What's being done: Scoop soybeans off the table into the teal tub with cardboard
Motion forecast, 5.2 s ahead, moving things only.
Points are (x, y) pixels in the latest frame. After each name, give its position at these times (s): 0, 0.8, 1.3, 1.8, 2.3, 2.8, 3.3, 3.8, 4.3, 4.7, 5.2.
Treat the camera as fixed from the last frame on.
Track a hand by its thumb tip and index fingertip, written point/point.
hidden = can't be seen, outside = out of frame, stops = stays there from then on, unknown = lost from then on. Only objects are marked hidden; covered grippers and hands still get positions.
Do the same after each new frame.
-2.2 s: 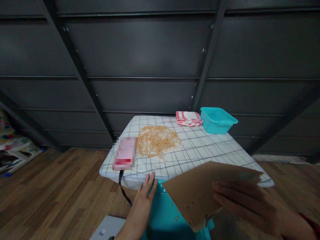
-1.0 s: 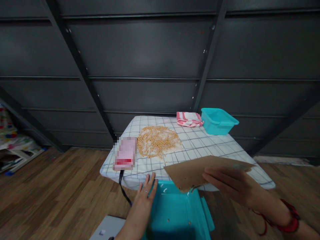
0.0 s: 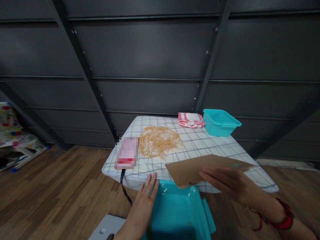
brown cardboard sheet: (206, 169) (209, 175) (208, 176) (210, 176) (210, 179) (213, 179) (215, 181) (211, 174) (209, 176) (210, 168) (215, 155)
right hand: (221, 179)/(202, 175) (232, 187)/(209, 180) (231, 186)/(206, 183) (235, 187)/(212, 181) (235, 195)/(211, 188) (239, 193)/(218, 183) (240, 194)/(217, 187) (230, 183)/(209, 176) (230, 185)/(208, 179) (225, 177)/(205, 172) (223, 160)/(208, 157)

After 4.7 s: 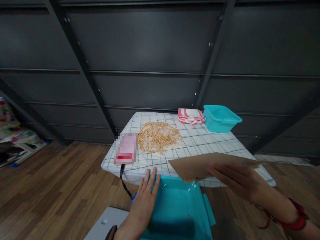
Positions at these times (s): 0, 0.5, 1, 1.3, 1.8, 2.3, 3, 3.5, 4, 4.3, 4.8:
brown cardboard sheet: (211, 165) (216, 152) (212, 149) (203, 151) (208, 151) (213, 159) (214, 166) (215, 171) (224, 181) (219, 179) (216, 180)
right hand: (226, 175)/(206, 169) (225, 156)/(208, 153) (222, 152)/(206, 149) (209, 157)/(196, 154) (218, 153)/(202, 151) (228, 165)/(210, 163) unknown

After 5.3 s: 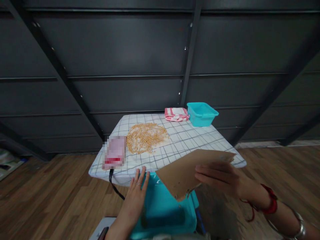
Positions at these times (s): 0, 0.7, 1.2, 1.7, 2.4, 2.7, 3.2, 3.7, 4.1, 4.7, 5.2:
brown cardboard sheet: (194, 171) (196, 156) (187, 174) (185, 154) (186, 150) (184, 150) (183, 149) (178, 146) (175, 145) stops
left hand: (133, 188)/(150, 172) (133, 189)/(149, 174) (133, 189)/(149, 174) (132, 190)/(150, 174) (144, 174)/(147, 176) (144, 172)/(149, 159) (143, 172)/(148, 159) stops
right hand: (212, 180)/(196, 176) (207, 162)/(192, 159) (204, 183)/(188, 179) (194, 157)/(181, 156) (192, 153)/(180, 152) (191, 152)/(179, 152) (192, 149)/(178, 149) (185, 147)/(171, 148) (179, 146)/(167, 146) (178, 146)/(164, 145) (182, 148)/(169, 149)

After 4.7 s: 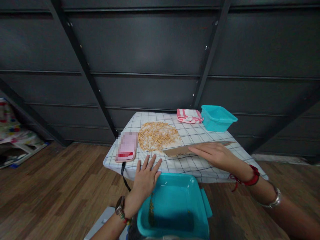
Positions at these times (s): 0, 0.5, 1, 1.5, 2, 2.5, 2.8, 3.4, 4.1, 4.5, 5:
brown cardboard sheet: (197, 149) (199, 149) (197, 153) (197, 151) (195, 154) (194, 156) (196, 153) (201, 146) (204, 138) (205, 143) (205, 145)
right hand: (202, 151)/(188, 148) (208, 153)/(192, 152) (207, 155)/(191, 153) (205, 153)/(189, 151) (204, 159)/(192, 158) (204, 159)/(192, 158) (205, 156)/(193, 155) (206, 146)/(193, 144) (210, 139)/(195, 136) (211, 144)/(198, 142) (212, 146)/(197, 144)

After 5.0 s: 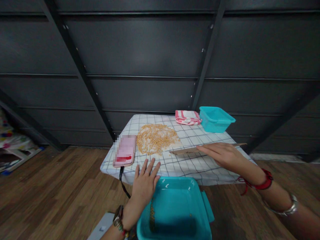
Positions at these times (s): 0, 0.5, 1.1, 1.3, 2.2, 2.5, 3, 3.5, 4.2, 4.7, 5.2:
brown cardboard sheet: (205, 149) (202, 154) (205, 170) (206, 176) (199, 147) (203, 141) (199, 137) (193, 133) (194, 142) (182, 131) (185, 134)
right hand: (212, 150)/(197, 148) (212, 154)/(195, 154) (217, 171)/(200, 172) (227, 180)/(203, 177) (204, 147)/(189, 145) (209, 140)/(194, 138) (203, 136)/(189, 134) (198, 133)/(185, 130) (196, 143)/(185, 142) (185, 131)/(174, 129) (189, 133)/(178, 133)

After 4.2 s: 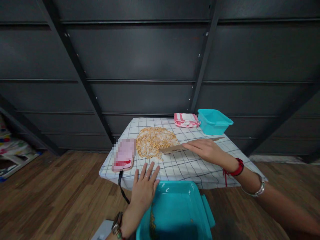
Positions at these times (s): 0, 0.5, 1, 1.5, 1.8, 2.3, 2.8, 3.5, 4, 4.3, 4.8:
brown cardboard sheet: (192, 145) (181, 134) (183, 137) (187, 139) (191, 142) (194, 147) (200, 149) (204, 149) (207, 151) (210, 143) (207, 152)
right hand: (194, 146)/(183, 146) (183, 134)/(172, 133) (187, 137)/(176, 137) (192, 140)/(179, 139) (193, 143)/(182, 143) (200, 147)/(187, 147) (209, 149)/(195, 148) (214, 150)/(201, 149) (218, 151)/(205, 151) (223, 144)/(207, 142) (216, 152)/(202, 153)

